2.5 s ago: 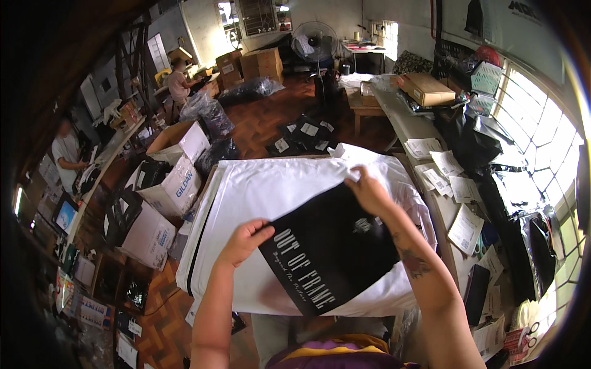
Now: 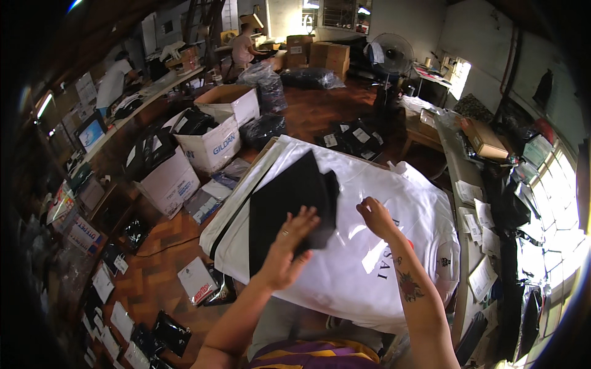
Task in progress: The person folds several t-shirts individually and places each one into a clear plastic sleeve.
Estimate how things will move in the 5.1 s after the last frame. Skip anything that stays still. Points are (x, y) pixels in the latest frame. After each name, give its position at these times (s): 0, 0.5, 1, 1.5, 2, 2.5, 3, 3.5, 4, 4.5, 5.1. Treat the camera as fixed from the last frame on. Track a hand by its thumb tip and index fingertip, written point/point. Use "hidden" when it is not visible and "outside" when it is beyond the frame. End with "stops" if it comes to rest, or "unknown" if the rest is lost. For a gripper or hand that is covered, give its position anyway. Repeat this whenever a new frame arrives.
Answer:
black t-shirt with white lettering: (288, 210) (301, 247) (317, 237) (322, 233) (323, 233) (332, 240) (344, 240) (345, 242) (347, 237) (374, 206) (356, 212)
clear plastic sleeve: (374, 235) (383, 231) (386, 219) (388, 212) (381, 201) (357, 207) (348, 220) (351, 223) (352, 225) (371, 218) (350, 225)
left hand: (316, 252)/(319, 219) (328, 298)/(346, 275) (369, 245)/(368, 229) (377, 242)/(386, 230) (379, 242)/(380, 229) (329, 198)/(319, 190) (317, 215)/(319, 208) (317, 225)/(314, 226) (314, 227)/(309, 229) (313, 184)/(319, 187) (291, 230)/(285, 240)
right hand: (360, 206)/(363, 207) (367, 229)/(360, 220) (374, 219)/(371, 209) (388, 240)/(394, 234) (391, 238)/(396, 238) (383, 238)/(389, 237) (387, 235)/(385, 233) (390, 243)/(386, 250) (386, 246)/(386, 250) (428, 214)/(427, 222) (395, 265)/(400, 269)

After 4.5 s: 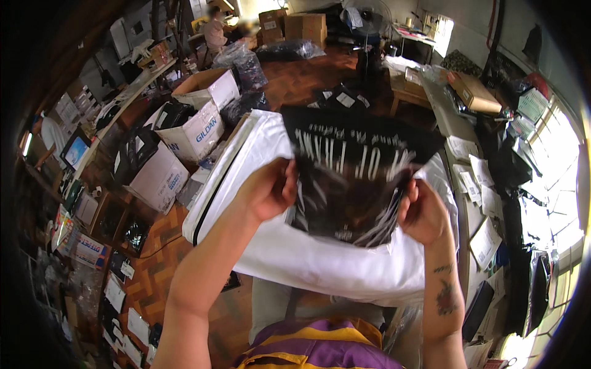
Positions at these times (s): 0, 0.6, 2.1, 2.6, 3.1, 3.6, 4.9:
black t-shirt with white lettering: (356, 171) (336, 179) (332, 178) (331, 179) (335, 195) (331, 213) (306, 191)
clear plastic sleeve: (353, 184) (332, 194) (326, 196) (327, 196) (333, 207) (331, 216) (306, 191)
left hand: (281, 154)/(286, 157) (267, 207)/(263, 217) (343, 266)/(344, 262) (323, 276)/(329, 275) (269, 264)/(275, 244) (276, 237)/(271, 243) (255, 222)/(261, 220)
right hand: (418, 175)/(416, 185) (386, 234)/(393, 238) (335, 240)/(328, 217) (335, 242)/(328, 219) (365, 290)/(368, 265) (379, 267)/(382, 265) (397, 212)/(389, 225)

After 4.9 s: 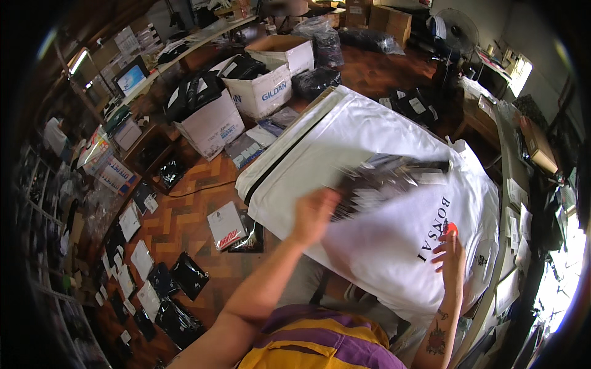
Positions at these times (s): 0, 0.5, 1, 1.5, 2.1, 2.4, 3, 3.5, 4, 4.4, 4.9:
black t-shirt with white lettering: (383, 183) (199, 211) (219, 239) (257, 232) stops
clear plastic sleeve: (383, 183) (199, 211) (219, 239) (257, 232) stops
white Bonsai t-shirt: (369, 221) (369, 221) (369, 221) (369, 221) (369, 221) (397, 206) (404, 204) (417, 190) (451, 77) (394, 191) (394, 197)
left hand: (329, 196)/(333, 196) (174, 228)/(183, 221) (200, 234)/(201, 238) (314, 274)/(313, 234) (278, 182)/(271, 169) (312, 142)/(299, 133) (330, 121)/(323, 112) (305, 52)/(307, 54) outside (254, 165)/(255, 161) (286, 171)/(291, 162)
right hand: (454, 232)/(441, 242) (418, 262)/(432, 238) (418, 261)/(433, 238) (367, 280)/(370, 264) (418, 362)/(423, 362) (473, 292)/(471, 301) (490, 232)/(494, 235) (553, 210)/(547, 206) unknown

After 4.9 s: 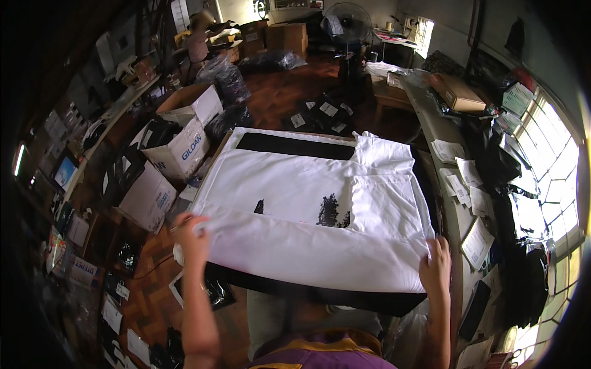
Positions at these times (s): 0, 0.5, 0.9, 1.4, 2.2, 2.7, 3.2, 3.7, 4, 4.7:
white Bonsai t-shirt: (309, 217) (310, 219) (312, 232) (313, 235) (305, 235) (307, 236) (309, 233) (310, 233) (339, 238) (340, 238)
left hand: (208, 230)/(208, 221) (363, 200)/(364, 193) (321, 213)/(330, 208) (218, 169)/(218, 165) (356, 241)/(359, 224) (192, 218)/(179, 210) (199, 225)/(176, 226) (200, 223)/(182, 223) (266, 240)/(262, 234) (235, 271)/(246, 252)
right hand: (428, 254)/(430, 239) (415, 207)/(415, 201) (421, 196)/(416, 193) (446, 180)/(441, 182) (414, 256)/(416, 242) (357, 249)/(365, 222) unknown

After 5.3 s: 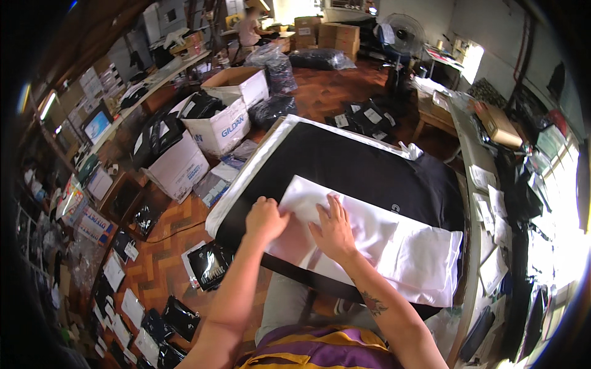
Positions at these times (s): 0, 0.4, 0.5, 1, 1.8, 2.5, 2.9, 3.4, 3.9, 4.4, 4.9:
white Bonsai t-shirt: (365, 240) (396, 232) (413, 237) (421, 256) (413, 261) (439, 244) (359, 243) (358, 242) (367, 242) (354, 243) (329, 186)
left hand: (288, 212)/(274, 205) (366, 172)/(367, 168) (378, 169)/(376, 166) (422, 225)/(411, 194) (417, 246)/(415, 216) (361, 235)/(372, 218) (340, 203)/(342, 188) (388, 241)/(393, 236) (375, 261)/(376, 256) (384, 219)/(381, 201) (341, 149)/(344, 132)
right hand: (308, 225)/(318, 205) (406, 216)/(399, 215) (434, 233)/(428, 228) (447, 261)/(443, 260) (426, 249)/(436, 231) (479, 239)/(486, 228) (398, 233)/(412, 222) (399, 236)/(407, 226) (397, 257)/(415, 242) (420, 344)/(420, 341) (490, 360)/(498, 352)

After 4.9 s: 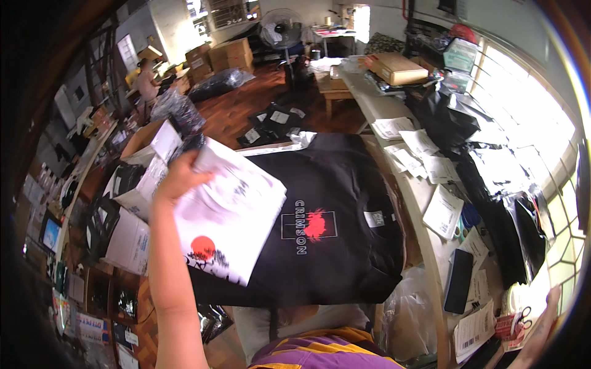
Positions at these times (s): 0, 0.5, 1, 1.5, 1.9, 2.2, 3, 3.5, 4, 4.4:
white Bonsai t-shirt: (226, 212) (210, 226) (213, 236) (189, 220) (236, 257) (243, 274) (251, 241) (269, 238) (273, 234) (266, 230)
clear plastic sleeve: hidden hidden hidden (319, 201) (310, 193) (304, 186) (304, 172) (298, 185) (269, 196) (261, 202)
left hand: (217, 177)/(217, 160) (240, 257)/(244, 241) (241, 247)/(241, 227) (226, 253)/(210, 219) (283, 288)/(287, 259) (279, 318)/(295, 290) (304, 229)/(305, 214) (247, 200)/(242, 198) (236, 232)/(237, 224) (231, 236)/(232, 237)
right hand: (501, 295)/(506, 283) (502, 303)/(508, 293) (526, 269)/(532, 254) (287, 220)/(290, 203) (298, 234)/(297, 225) (302, 224)/(301, 219) (317, 219)/(326, 214) (307, 229)/(325, 216) (311, 217)/(322, 203) (314, 223)/(317, 221)

